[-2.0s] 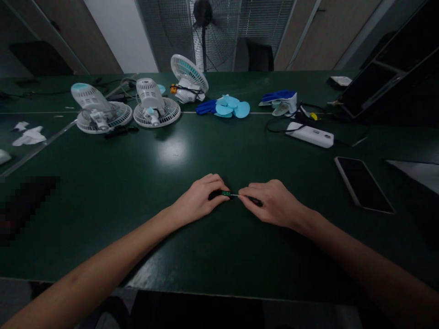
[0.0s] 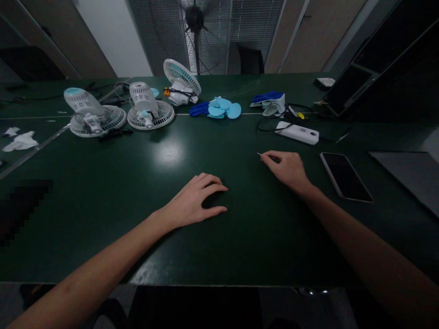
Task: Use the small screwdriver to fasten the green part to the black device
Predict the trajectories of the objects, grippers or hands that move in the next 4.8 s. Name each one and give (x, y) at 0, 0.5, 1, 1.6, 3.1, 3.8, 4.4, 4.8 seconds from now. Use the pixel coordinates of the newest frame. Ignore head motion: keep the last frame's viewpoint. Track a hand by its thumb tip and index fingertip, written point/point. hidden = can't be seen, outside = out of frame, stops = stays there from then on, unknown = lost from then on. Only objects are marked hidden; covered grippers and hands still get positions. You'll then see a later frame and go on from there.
small black plastic device: (219, 192) hidden hidden (127, 164) stops
left hand: (225, 211)/(230, 191) (219, 210)/(223, 209) (137, 168)/(138, 166) (119, 156)/(116, 153) (116, 159)/(115, 154) (117, 159)/(117, 152) stops

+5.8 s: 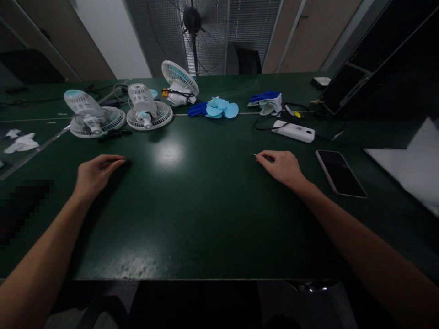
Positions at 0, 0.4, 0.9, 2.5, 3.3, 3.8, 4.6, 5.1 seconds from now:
small black-handled screwdriver: (265, 157) (265, 157) (265, 157) (265, 157) (264, 157) (258, 161) (241, 189) (238, 193)
small black plastic device: (126, 163) (126, 163) (127, 163) (127, 163) (127, 162) (172, 172) (214, 192) (214, 193)
right hand: (258, 157)/(257, 158) (258, 157)/(257, 159) (258, 157)/(256, 158) (258, 157)/(257, 159) (258, 157)/(257, 159) (251, 162)/(249, 163) (237, 192)/(233, 194) (234, 195)/(232, 197)

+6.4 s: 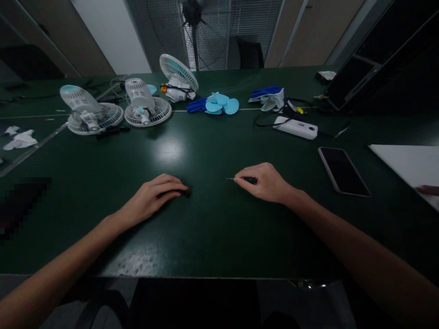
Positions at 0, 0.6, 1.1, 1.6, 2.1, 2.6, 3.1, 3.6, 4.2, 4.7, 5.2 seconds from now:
small black plastic device: (185, 192) (127, 160) (126, 160) (126, 160) (127, 160) (128, 160) (127, 161) stops
left hand: (177, 192)/(187, 187) (125, 165)/(121, 153) (112, 166)/(107, 165) (110, 165)/(106, 164) (124, 163)/(122, 154) (127, 163)/(127, 155) (126, 163)/(125, 156) (126, 164)/(122, 158) (125, 165)/(122, 158) (123, 162)/(121, 155) (122, 166)/(124, 159)

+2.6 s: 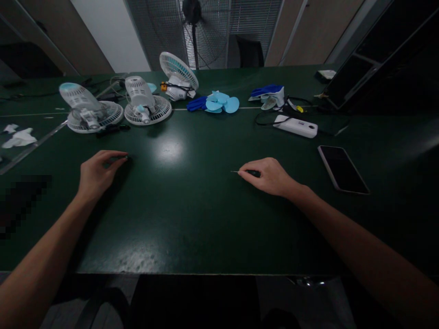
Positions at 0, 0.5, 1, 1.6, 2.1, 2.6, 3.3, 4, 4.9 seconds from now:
small black plastic device: (128, 158) (127, 160) (126, 159) (125, 160) (125, 160) (124, 160) (135, 161) (137, 162) (138, 163)
left hand: (127, 161)/(127, 153) (127, 161)/(125, 154) (126, 162)/(122, 156) (125, 163)/(122, 157) (123, 160)/(121, 154) (122, 164)/(124, 157) (139, 160)/(142, 157) (140, 160)/(143, 157) (142, 161)/(145, 152)

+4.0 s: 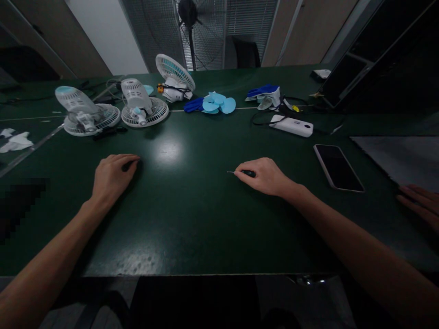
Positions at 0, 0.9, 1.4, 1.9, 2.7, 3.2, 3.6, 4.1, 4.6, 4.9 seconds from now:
small black-handled screwdriver: (243, 173) (242, 172) (243, 172) (243, 172) (243, 172) (242, 173) (238, 181) stops
small green circuit board: hidden hidden (127, 159) (127, 160) (127, 161) (147, 164) (211, 185) (218, 186) (214, 186) (214, 186)
small black plastic device: (134, 164) (135, 165) (124, 163) (125, 163) (126, 163) (145, 166) (207, 186) (214, 187) stops
left hand: (137, 162)/(140, 159) (139, 163)/(142, 154) (126, 162)/(126, 157) (125, 166)/(123, 159) (126, 166)/(121, 159) (148, 170)/(145, 164) (209, 188)/(213, 184) (216, 190)/(219, 185) stops
right hand: (237, 176)/(234, 175) (238, 175)/(234, 175) (238, 176)/(234, 175) (238, 175)/(234, 175) (238, 176)/(234, 175) (238, 176)/(234, 176) (234, 185)/(230, 185) (235, 187)/(232, 189) (232, 184)/(228, 185) (232, 185)/(229, 185)

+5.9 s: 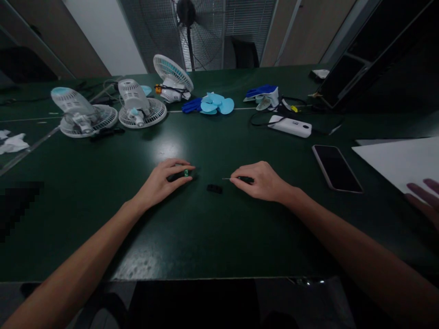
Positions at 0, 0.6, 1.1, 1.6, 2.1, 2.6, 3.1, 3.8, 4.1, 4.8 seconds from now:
small green circuit board: (186, 173) (206, 185) (193, 183) (101, 165) (66, 163) (62, 169) hidden hidden hidden hidden
small black plastic device: (215, 189) (215, 189) (198, 185) (110, 164) (109, 166) (109, 166) (109, 166) (112, 166) (109, 165) (109, 167)
left hand: (190, 179)/(196, 169) (209, 190)/(216, 183) (194, 189)/(201, 182) (110, 168)/(106, 162) (84, 167)/(85, 159) (67, 167)/(69, 165) (78, 161)/(78, 152) (117, 169)/(116, 160) (112, 168)/(112, 160) (107, 168)/(102, 165)

